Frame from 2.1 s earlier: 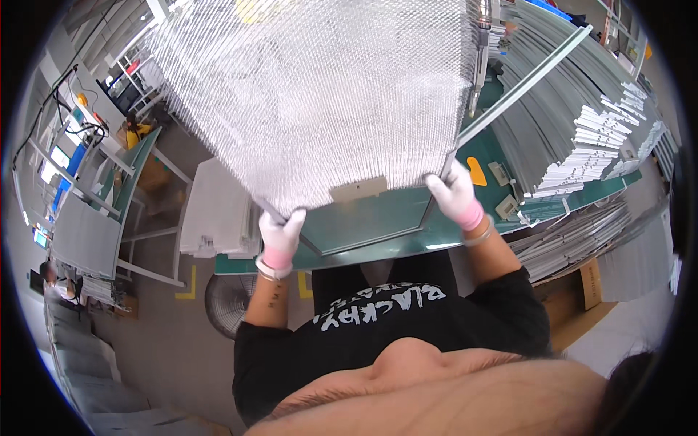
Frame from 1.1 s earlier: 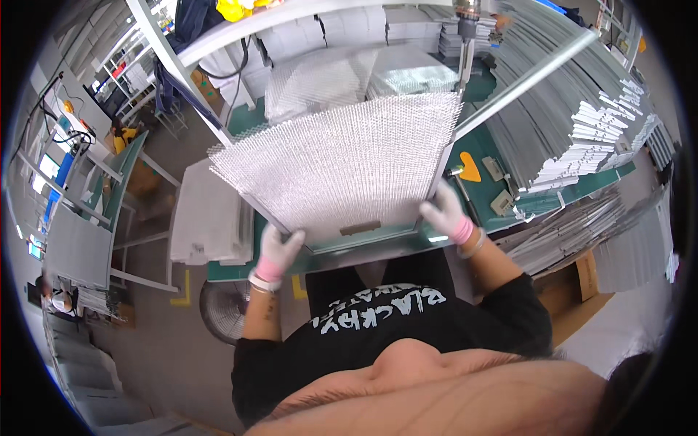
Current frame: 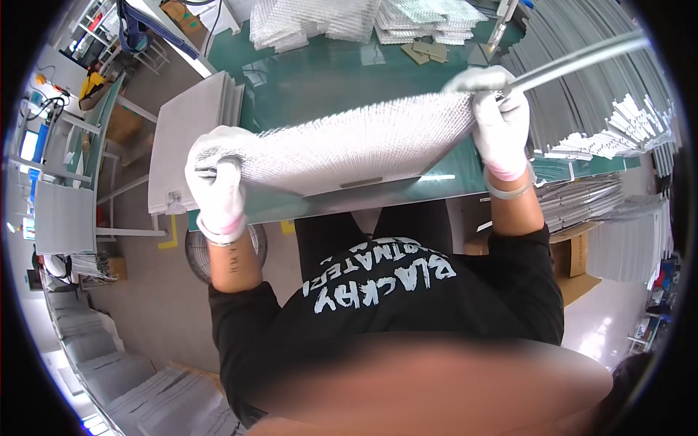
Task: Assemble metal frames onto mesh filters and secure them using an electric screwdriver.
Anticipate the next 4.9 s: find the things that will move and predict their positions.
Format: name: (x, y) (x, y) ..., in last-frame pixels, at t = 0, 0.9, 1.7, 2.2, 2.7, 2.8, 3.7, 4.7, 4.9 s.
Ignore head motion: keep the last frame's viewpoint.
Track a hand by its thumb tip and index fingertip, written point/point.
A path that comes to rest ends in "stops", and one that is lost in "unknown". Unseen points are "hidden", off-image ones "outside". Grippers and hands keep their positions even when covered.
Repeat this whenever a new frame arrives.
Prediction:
metal-framed mesh filter: (351, 147) (383, 261) (363, 145) (376, 238) (367, 193) (359, 176) (342, 113) (382, 251) (378, 251)
left hand: (234, 154)/(236, 134) (349, 205)/(365, 185) (240, 175)/(241, 171) (316, 224)/(328, 201) (265, 245)/(275, 233) (259, 210)/(264, 203) (229, 110)/(221, 97) (320, 240)/(342, 214) (318, 240)/(338, 209)
right hand: (476, 95)/(463, 83) (498, 295)/(486, 253) (475, 110)/(458, 100) (506, 239)/(483, 219) (485, 171)/(476, 156) (481, 140)/(470, 131) (419, 146)/(415, 122) (498, 283)/(479, 248) (499, 273)/(481, 239)

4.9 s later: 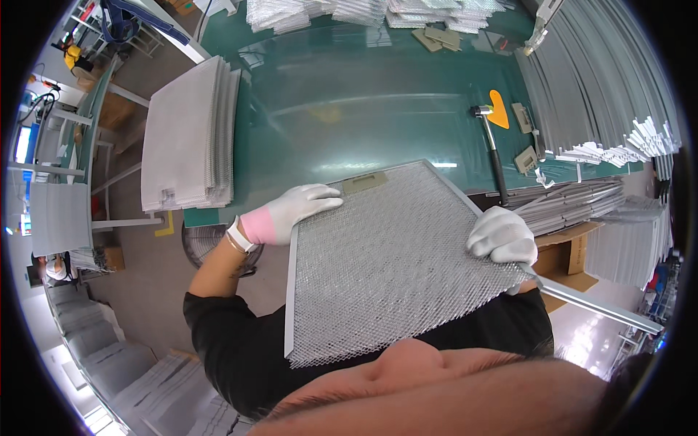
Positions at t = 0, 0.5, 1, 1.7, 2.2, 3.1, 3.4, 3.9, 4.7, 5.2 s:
metal-framed mesh filter: (387, 259) (352, 121) (351, 106) (355, 99) (347, 106) (347, 106) (352, 102) (347, 105) (359, 115) (366, 114)
orange plastic scraper: (497, 110) (497, 110) (497, 110) (496, 111) (465, 144) (416, 142) (309, 172) (427, 142) (514, 151) (514, 151)
left hand: (322, 240)/(344, 207) (236, 132)/(227, 117) (232, 105)/(226, 99) (229, 98)/(227, 106) (231, 92)/(223, 118) (247, 92)/(230, 125) (254, 80)/(235, 114) (258, 88)/(239, 119) (248, 127)/(243, 109) (252, 113)/(250, 99)
right hand: (510, 292)/(496, 256) (481, 68)/(477, 82) (405, 157)/(425, 128) (490, 101)/(501, 98) (478, 133)/(473, 123) (436, 139)/(432, 132) (325, 169)/(327, 166) (446, 145)/(447, 135) (461, 68)/(475, 81) (472, 80)/(489, 19)

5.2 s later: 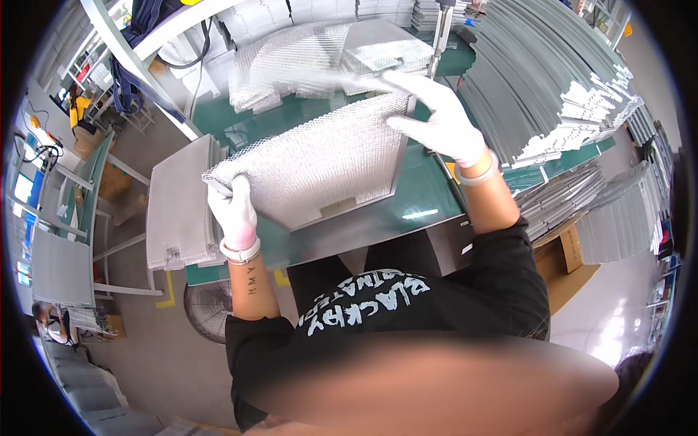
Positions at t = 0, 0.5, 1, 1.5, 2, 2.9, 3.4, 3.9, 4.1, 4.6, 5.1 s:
metal-framed mesh filter: (322, 166) (323, 171) (321, 187) (312, 179) (305, 173) (305, 168) (297, 153) (336, 176) (327, 164) (304, 159) (305, 145)
black-handled mallet: (445, 174) (445, 174) (445, 174) (445, 174) (445, 174) (445, 174) (449, 176) (450, 173) (448, 172) (440, 172) (414, 159)
left hand: (240, 177)/(238, 166) (243, 183)/(238, 164) (249, 183)/(244, 175) (248, 165)/(201, 163) (225, 164)/(203, 150) (229, 160)/(207, 151) (244, 76)/(234, 53) (287, 60)/(279, 54) (292, 54)/(285, 45) (376, 127)/(381, 114) (362, 121)/(356, 115)
right hand: (394, 121)/(392, 70) (395, 116)/(356, 105) (346, 152)/(299, 149) (314, 143)/(267, 137) (312, 131)/(262, 128) (358, 124)/(336, 97) (455, 196)/(458, 177) (453, 193)/(456, 174) (453, 193)/(457, 175) (436, 199)/(439, 180) (405, 183)/(402, 168)

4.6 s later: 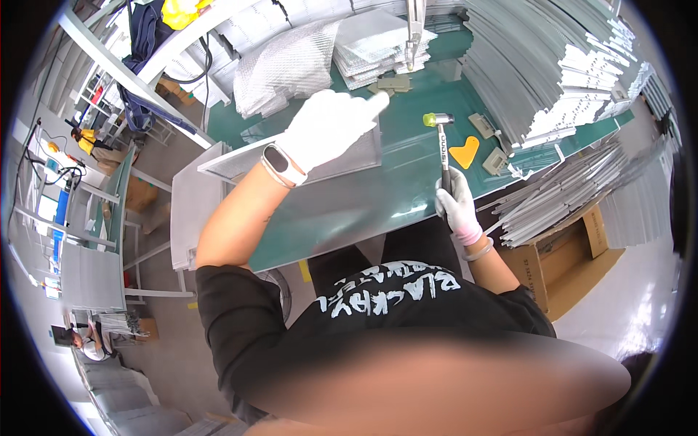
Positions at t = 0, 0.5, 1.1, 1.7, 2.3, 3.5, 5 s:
metal-framed mesh filter: (300, 158) (300, 145) (291, 143) (292, 141) (301, 145) (309, 123) (334, 223)
black-handled mallet: (444, 158) (411, 147) (435, 107) (420, 86) (435, 155) stops
orange electric screwdriver with grey feeder: (416, 16) (416, 16) (416, 16) (416, 16) (416, 16) (345, 17) (364, 24)
left hand: (366, 119)/(371, 106) (353, 115)/(348, 110) (375, 112)/(353, 93) (375, 107)/(358, 94) (391, 131)/(380, 127) (401, 111)/(392, 95) (343, 292)/(341, 288)
right hand: (442, 186)/(444, 167) (404, 172)/(401, 158) (443, 138)/(443, 99) (443, 116)/(426, 72) (465, 69)/(472, 43) outside outside

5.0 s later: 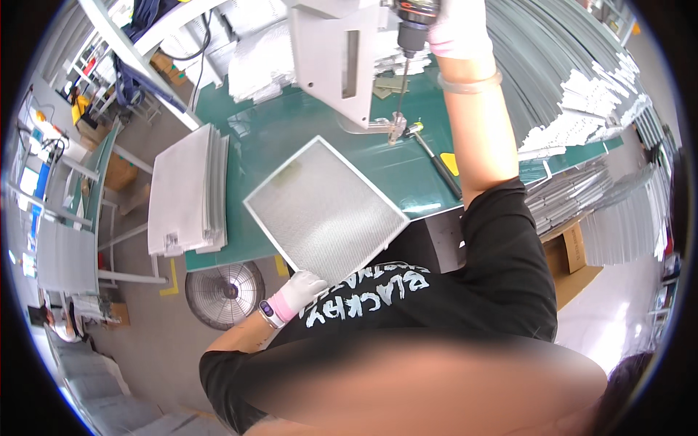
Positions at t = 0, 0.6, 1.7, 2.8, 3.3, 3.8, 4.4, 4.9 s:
metal-framed mesh filter: (325, 213) (384, 240) (417, 249) (349, 167) (350, 165) (314, 170) (314, 136) (306, 138)
black-handled mallet: (434, 159) (434, 159) (434, 159) (434, 159) (434, 159) (434, 159) (451, 160) (465, 171)
orange electric screwdriver with grey feeder: (414, 16) (439, 70) (455, 120) (517, 21) outside outside stops
left hand: (324, 285)/(323, 281) (374, 220)/(360, 213) (411, 235)/(412, 215) (333, 95)/(319, 96) (330, 78)/(313, 78) (305, 95)/(296, 70) (407, 174)/(399, 120) (405, 158)/(392, 100)
right hand: outside (455, 7)/outside (453, 132)/(412, 89) unknown

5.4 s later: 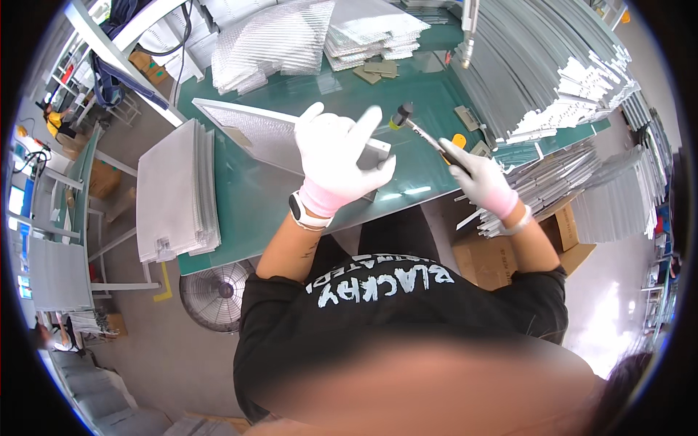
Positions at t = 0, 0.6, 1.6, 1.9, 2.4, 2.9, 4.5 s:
metal-framed mesh filter: (284, 142) (289, 200) hidden (567, 2) hidden hidden hidden
black-handled mallet: (438, 146) (427, 156) (427, 156) (427, 156) (427, 156) (427, 156) hidden
fine notched mesh sheet: (170, 193) (170, 193) (170, 193) (162, 194) (197, 153) (307, 167) (307, 167)
coarse expanded mesh sheet: hidden (273, 35) (273, 35) (273, 35) (273, 35) (276, 37) (313, 152)
left hand: (380, 158)/(370, 116) (188, 267)/(211, 237) (192, 220)/(168, 224) (191, 225)/(169, 229) (218, 257)/(192, 234) (252, 327)/(247, 325) (271, 197)/(264, 182)
right hand: (456, 170)/(444, 141) (399, 180)/(384, 149) unknown

